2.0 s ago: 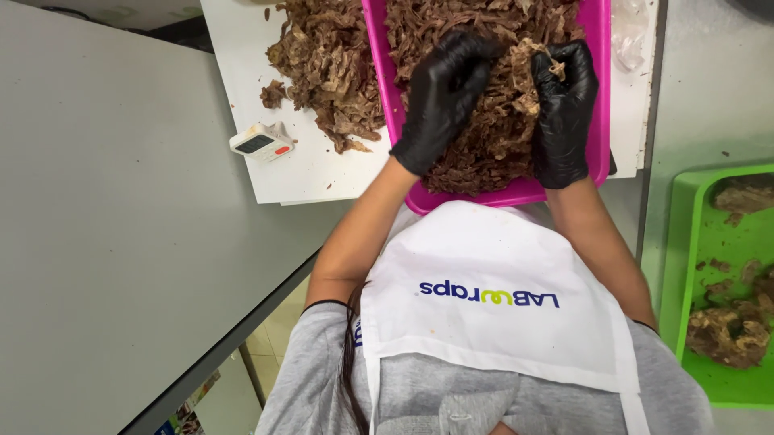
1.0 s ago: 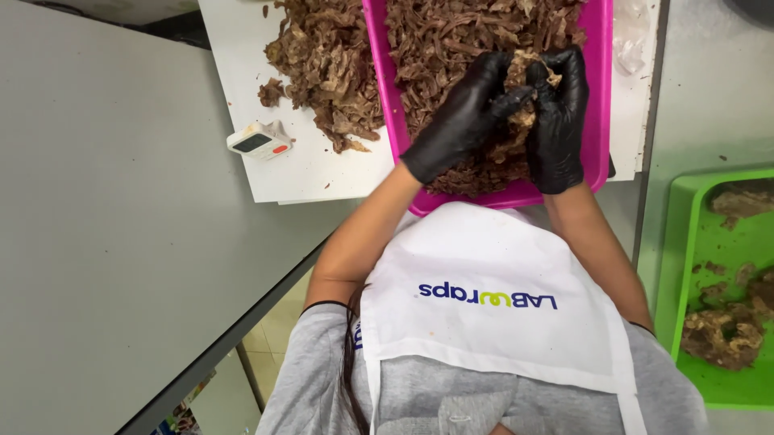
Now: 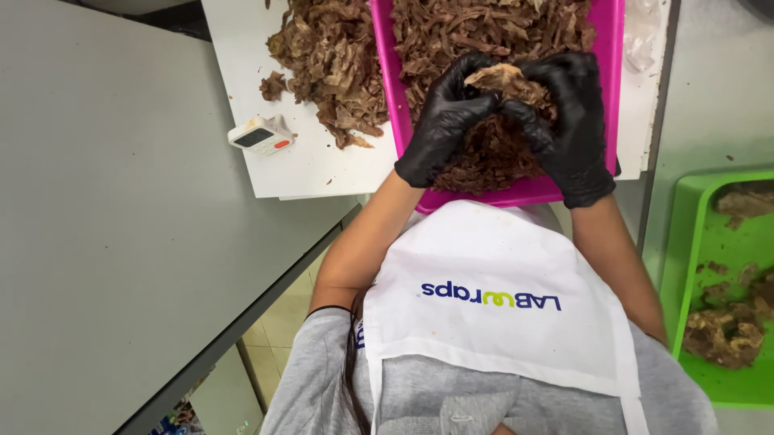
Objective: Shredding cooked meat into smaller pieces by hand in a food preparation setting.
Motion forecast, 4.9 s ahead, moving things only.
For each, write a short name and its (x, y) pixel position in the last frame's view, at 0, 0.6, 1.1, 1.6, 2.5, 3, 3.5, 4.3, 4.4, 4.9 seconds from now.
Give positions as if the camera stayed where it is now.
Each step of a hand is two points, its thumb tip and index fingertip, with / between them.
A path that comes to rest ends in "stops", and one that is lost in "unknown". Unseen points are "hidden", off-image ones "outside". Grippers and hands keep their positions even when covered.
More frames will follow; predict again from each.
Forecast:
chunk of cooked meat: (510, 85) (512, 101) (502, 116) (508, 124) (585, 86) (555, 107) (520, 81) (528, 82) (534, 80) (519, 125)
pale fatty meat scrap: hidden hidden hidden hidden (476, 121) (309, 36) hidden hidden hidden hidden
left hand: (490, 96)/(491, 57) (484, 91)/(495, 74) (501, 127)/(503, 99) (487, 113)/(502, 105) (464, 111)/(479, 114) (333, 43)/(311, 30) (493, 121)/(492, 88) (500, 109)/(501, 96) (487, 105)/(490, 99) (437, 40)/(446, 30)
right hand: (515, 97)/(528, 69) (534, 100)/(536, 89) (518, 136)/(522, 120) (535, 121)/(549, 122) (624, 55)/(607, 60) (618, 37)/(585, 76) (578, 28)/(549, 51) (568, 44)/(576, 12) (580, 36)/(588, 5) (562, 90)/(564, 73)

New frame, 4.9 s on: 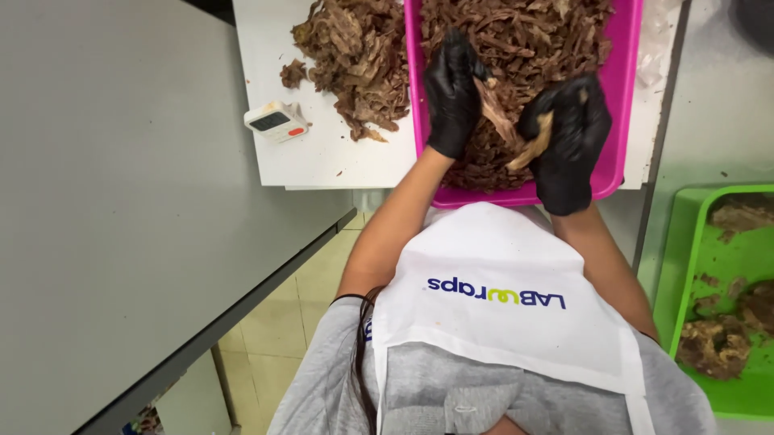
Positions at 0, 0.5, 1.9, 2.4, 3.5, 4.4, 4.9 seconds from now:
chunk of cooked meat: (532, 140) (585, 100) (536, 54) (564, 94) (536, 79) (537, 92) (542, 115)
left hand: (457, 53)/(466, 45) (495, 69)/(497, 45) (518, 80)/(512, 81) (555, 105)/(564, 78) (502, 59)/(509, 42) (498, 55)/(506, 33) (514, 65)/(524, 38)
right hand: (577, 110)/(579, 95) (621, 77)/(601, 67) (538, 111)/(544, 95) (586, 79)/(593, 80) (589, 79)/(568, 78) (532, 87)/(546, 58) (532, 87)/(540, 76)

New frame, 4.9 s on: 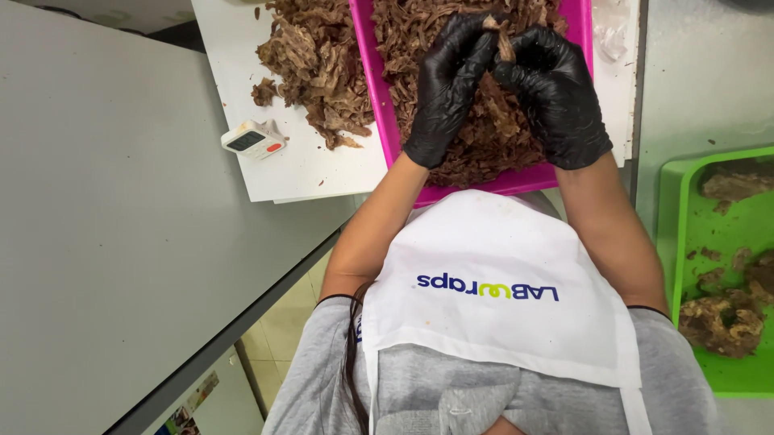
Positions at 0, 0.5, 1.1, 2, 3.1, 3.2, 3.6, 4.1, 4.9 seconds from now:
chunk of cooked meat: (498, 106) (498, 106) (503, 69) (452, 68) (407, 110) (408, 118) (384, 105) (436, 83) (400, 63)
right hand: (503, 66)/(508, 54) (543, 58)/(544, 48) (518, 82)/(519, 59) (488, 113)/(500, 106) (382, 31)/(376, 18) (342, 37)/(340, 30) (423, 51)/(416, 35) (498, 60)/(502, 72) (519, 64)/(513, 81)

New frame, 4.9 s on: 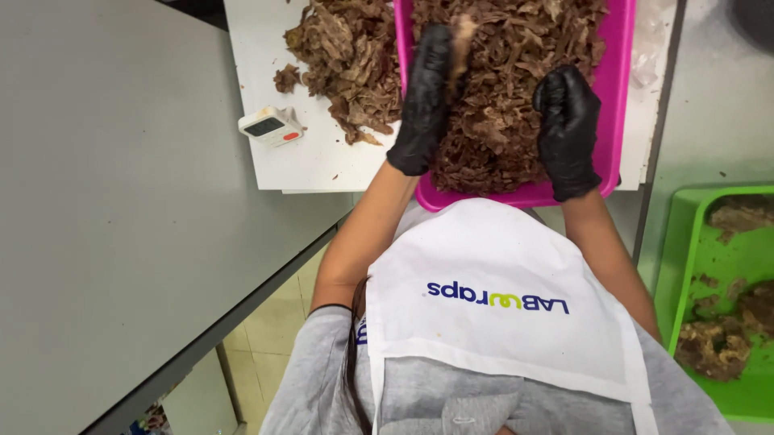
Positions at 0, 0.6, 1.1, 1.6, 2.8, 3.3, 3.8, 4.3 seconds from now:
chunk of cooked meat: (461, 51) (344, 117) (428, 48) (398, 46) (296, 102) (350, 34) (522, 0) (496, 13)
left hand: (438, 50)/(455, 26) (326, 114)/(341, 114) (419, 69)/(414, 42) (382, 47)/(398, 32) (276, 105)/(280, 92) (359, 63)/(346, 42) (509, 20)/outside (479, 9)/outside
right hand: (559, 71)/(548, 87) (344, 34)/(341, 28) outside outside (360, 6)/(362, 4) (369, 17)/(361, 9) (525, 16)/(537, 16) (532, 30)/(537, 30)

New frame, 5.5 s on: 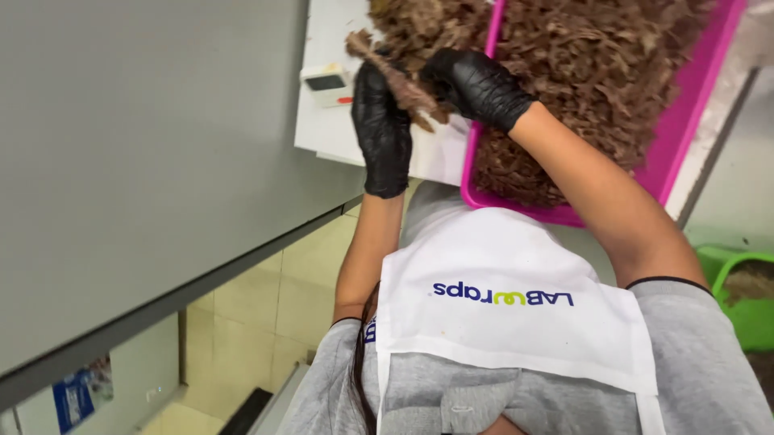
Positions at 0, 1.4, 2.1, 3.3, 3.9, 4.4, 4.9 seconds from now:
chunk of cooked meat: (402, 87) (626, 65) (673, 138) (601, 76) outside (581, 69) (569, 88)
left hand: (373, 84)/(379, 62) (626, 53)/(627, 38) outside/(448, 7) (597, 80)/(610, 69) (550, 10)/(551, 2) (577, 85)/(588, 65) (577, 103)/(583, 86)
right hand: (437, 78)/(432, 75) (635, 86)/(646, 84) (674, 144)/(685, 144) (627, 102)/(635, 94) (650, 153)/(644, 142) (610, 90)/(619, 77) (618, 81)/(628, 73)

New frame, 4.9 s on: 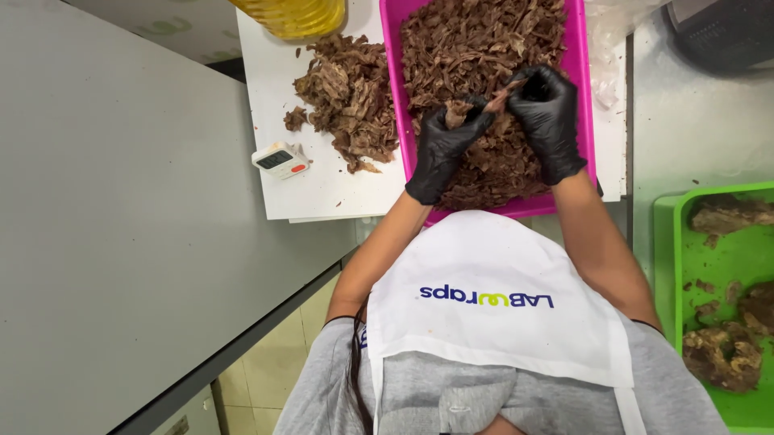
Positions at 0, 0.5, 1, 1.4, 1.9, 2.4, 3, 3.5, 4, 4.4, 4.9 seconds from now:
chunk of cooked meat: (472, 109) (486, 103) (468, 82) (437, 74) (453, 104) (429, 88) (446, 97) (462, 110) (411, 86) (454, 106) (500, 99)
left hand: (483, 118)/(482, 104) (492, 112)/(489, 92) (474, 84)/(471, 73) (453, 82)/(449, 67) (471, 113)/(470, 96) (447, 94)/(445, 85) (454, 108)/(456, 97) (483, 117)/(480, 99) (433, 85)/(430, 75) (441, 86)/(471, 92) (479, 112)/(490, 86)
right hand: (510, 92)/(514, 83) (521, 97)/(527, 89) (514, 120)/(519, 107) (518, 117)/(518, 103) (499, 103)/(507, 108) (501, 122)/(501, 121) (500, 125)/(502, 97) (491, 108)/(494, 101) (528, 131)/(525, 119) (500, 117)/(506, 99) (494, 106)/(503, 95)

